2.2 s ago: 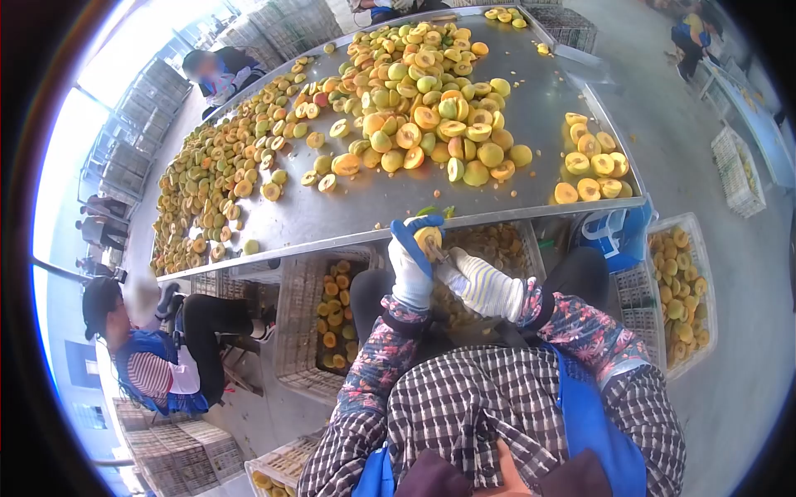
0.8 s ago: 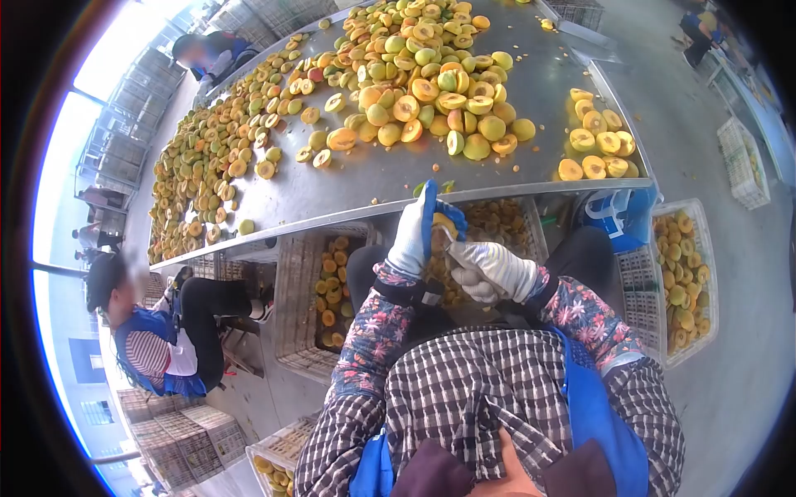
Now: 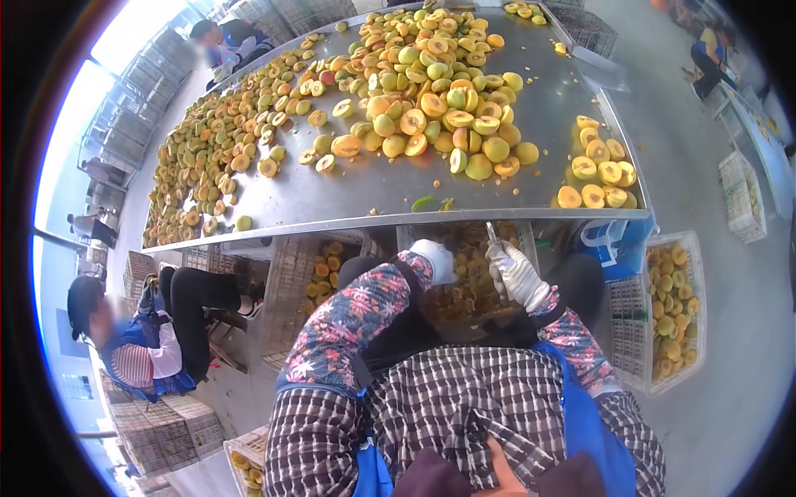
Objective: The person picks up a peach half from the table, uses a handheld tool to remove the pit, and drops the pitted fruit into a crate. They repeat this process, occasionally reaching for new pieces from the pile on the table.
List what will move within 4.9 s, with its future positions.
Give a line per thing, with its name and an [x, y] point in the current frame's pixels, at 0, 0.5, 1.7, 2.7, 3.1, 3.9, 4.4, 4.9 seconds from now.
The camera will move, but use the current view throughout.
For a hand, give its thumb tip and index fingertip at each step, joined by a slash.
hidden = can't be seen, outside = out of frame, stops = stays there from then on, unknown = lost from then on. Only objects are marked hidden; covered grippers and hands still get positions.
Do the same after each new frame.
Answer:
metal pitting tool: [493, 236] [488, 240] [456, 261] [455, 261] [449, 261] [457, 257] [462, 256] [473, 263]
pale green peach half: [458, 160] [458, 160] [443, 236] [445, 246] [441, 246] [454, 246] stops
left hand: [458, 273]/[438, 265] [359, 203]/[355, 187] [416, 206]/[452, 215] [419, 211]/[459, 235] [413, 217]/[447, 231] [439, 210]/[463, 236] [439, 208]/[467, 232] [452, 225]/[465, 244]
right hand: [491, 250]/[486, 254] [489, 253]/[488, 260] [457, 265]/[469, 252] [455, 279]/[462, 271] [447, 279]/[448, 253] [460, 272]/[451, 281] [470, 260]/[467, 286] [460, 271]/[461, 278]

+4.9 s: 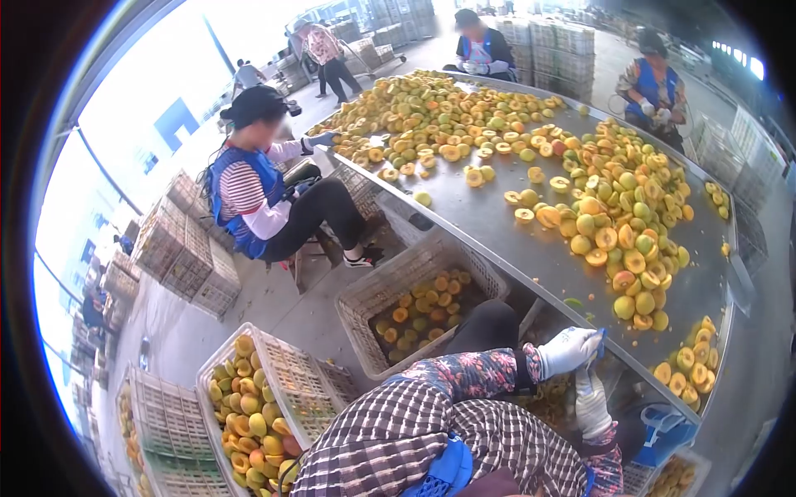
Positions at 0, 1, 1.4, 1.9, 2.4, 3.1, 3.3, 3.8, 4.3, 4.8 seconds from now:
metal pitting tool: [590, 370] [597, 364] [601, 347] [616, 366] [619, 360] [618, 352] [613, 339] [589, 352] [604, 357] [600, 377]
orange peach half: [597, 257] [597, 257] [597, 257] [597, 257] [598, 255] [601, 286] [594, 316] [593, 333] [596, 342] [504, 275]
left hand: [601, 334]/[594, 353] [595, 317]/[603, 341] [592, 335]/[600, 333] [558, 302]/[553, 301] [605, 255]/[598, 250] [611, 281]/[615, 279] [595, 286]/[613, 302] [609, 337]/[611, 324] [610, 318]/[617, 334] [521, 281]/[514, 267]
right hand: [580, 369]/[571, 375] [600, 370]/[586, 381] [588, 362]/[604, 351] [603, 376]/[617, 373] [607, 366]/[613, 363] [609, 362]/[610, 360] [605, 355]/[612, 350] [590, 359]/[598, 356] [603, 362]/[589, 368] [595, 391]/[602, 392]

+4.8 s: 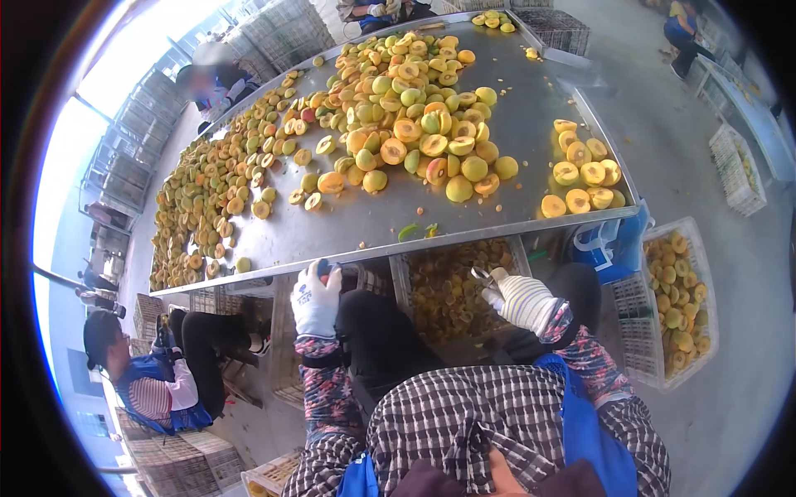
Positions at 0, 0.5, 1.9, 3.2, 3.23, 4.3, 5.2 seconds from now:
metal pitting tool: [481, 276] [488, 268] [451, 277] [445, 280] [446, 280] [451, 281] [473, 268]
yellow-green peach half: [459, 189] [461, 184] [441, 270] [437, 266] [438, 265] [431, 261] hidden
left hand: [334, 272]/[321, 265] [478, 199]/[460, 171] [423, 241]/[448, 260] [412, 241]/[443, 251] [414, 241]/[444, 251] [409, 238]/[438, 243] [445, 173]/[433, 160]
right hand: [488, 293]/[500, 283] [494, 286]/[504, 273] [458, 294]/[463, 279] [445, 299]/[452, 285] [444, 297]/[450, 284] [454, 297]/[451, 300] [477, 283]/[477, 272]

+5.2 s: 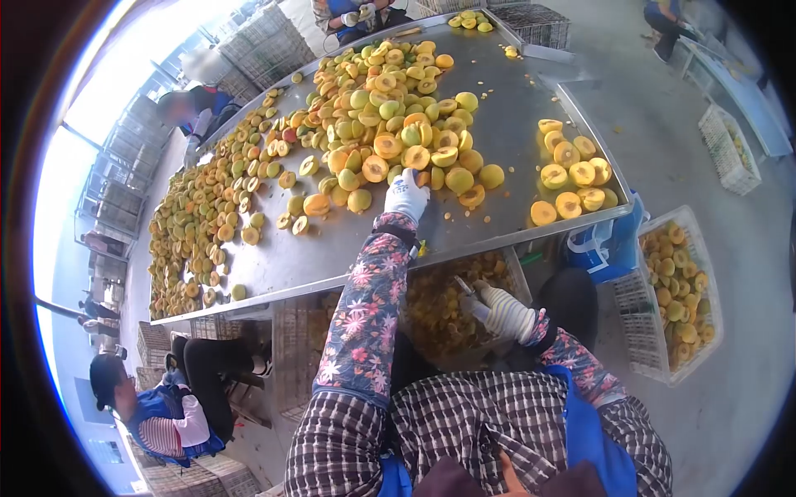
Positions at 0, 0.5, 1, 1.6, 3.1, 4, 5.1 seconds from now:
metal pitting tool: [463, 286] [422, 282] [425, 308] [424, 310] [467, 287] [438, 277] [433, 286]
red-blushed peach half: [420, 178] [398, 275] [409, 291] [417, 304] hidden hidden hidden
orange peach half: [471, 195] [471, 195] [471, 195] [471, 195] [471, 195] [415, 270] [409, 282]
left hand: [428, 188]/[415, 175] [365, 251]/[394, 247] [372, 269]/[408, 267] [390, 267]/[422, 277] [355, 247]/[354, 251] [389, 247]/[418, 247] [401, 272]/[410, 254]
right hand: [468, 302]/[468, 288] [429, 305]/[434, 292] [424, 321]/[435, 302] [426, 328]/[430, 315] [474, 303]/[477, 290] [450, 302]/[452, 283] [439, 310]/[449, 293]

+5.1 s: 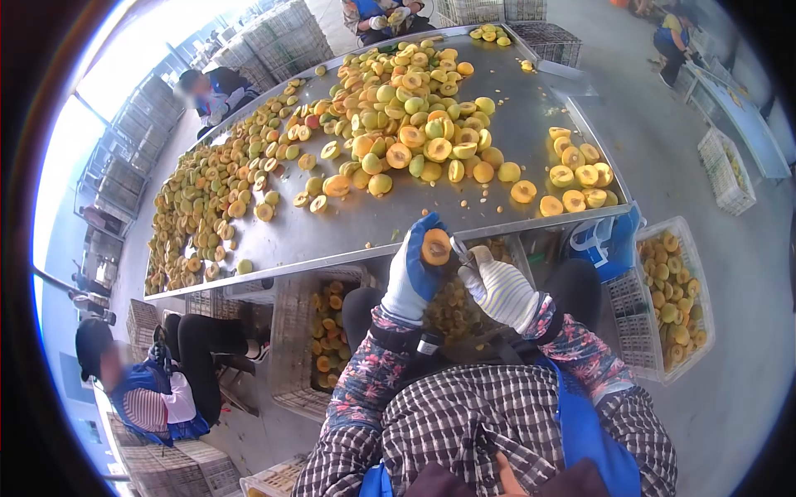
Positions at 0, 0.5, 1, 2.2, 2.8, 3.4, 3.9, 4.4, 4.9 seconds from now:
metal pitting tool: [459, 251] [462, 270] [455, 279] [456, 276] [459, 277] [468, 279] [478, 287] [482, 277] [477, 234]
orange peach half: [435, 247] [443, 257] [442, 258] [445, 264] [454, 268] [463, 267] hidden hidden hidden
yellow peach half: [456, 171] [456, 171] [456, 171] [456, 171] [456, 171] [456, 171] [456, 171] [462, 168] [446, 223]
left hand: [430, 236]/[438, 222] [424, 231]/[450, 235] [421, 238]/[437, 231] [422, 229]/[443, 248] [440, 232]/[453, 255] [447, 231]/[462, 256] [357, 264]/[350, 263] [465, 168]/[453, 157] [452, 218]/[455, 209]
right hand: [464, 273]/[472, 259] [467, 283]/[475, 268] [459, 289]/[464, 272] [455, 294]/[455, 278] [460, 294]/[456, 303] [477, 280]/[472, 299] [485, 301]/[489, 287] [487, 293]/[488, 274] [481, 256]/[483, 242]

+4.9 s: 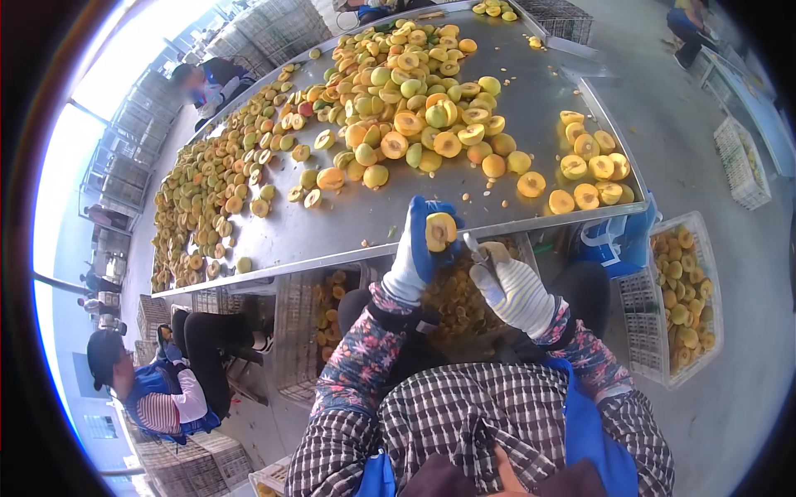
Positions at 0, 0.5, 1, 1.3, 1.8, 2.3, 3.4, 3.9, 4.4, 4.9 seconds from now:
metal pitting tool: [474, 247] [455, 287] [458, 296] [454, 292] [456, 291] [455, 283] [469, 287] [471, 285] [442, 281] [446, 286]
yellow peach half: [440, 231] [440, 272] [442, 278] [443, 274] [449, 279] [451, 269] hidden hidden hidden hidden
green-skinned orange peach half: [376, 176] [376, 176] [376, 176] [376, 176] [376, 176] [376, 176] [376, 176] [378, 177] [428, 255] [431, 268]
left hand: [446, 228]/[450, 214] [405, 233]/[454, 253] [420, 246]/[455, 260] [414, 245]/[456, 262] [429, 243]/[462, 273] [430, 237]/[463, 260] [347, 222]/[337, 211] [379, 162]/[374, 164] [400, 245]/[428, 235] [406, 254]/[433, 242]
right hand: [477, 273]/[480, 256] [458, 297]/[468, 280] [462, 308]/[465, 291] [455, 306]/[462, 296] [459, 307]/[463, 297] [462, 290]/[454, 309] [472, 303]/[482, 294] [474, 302]/[482, 292] [445, 291]/[455, 275] [448, 300]/[458, 281]

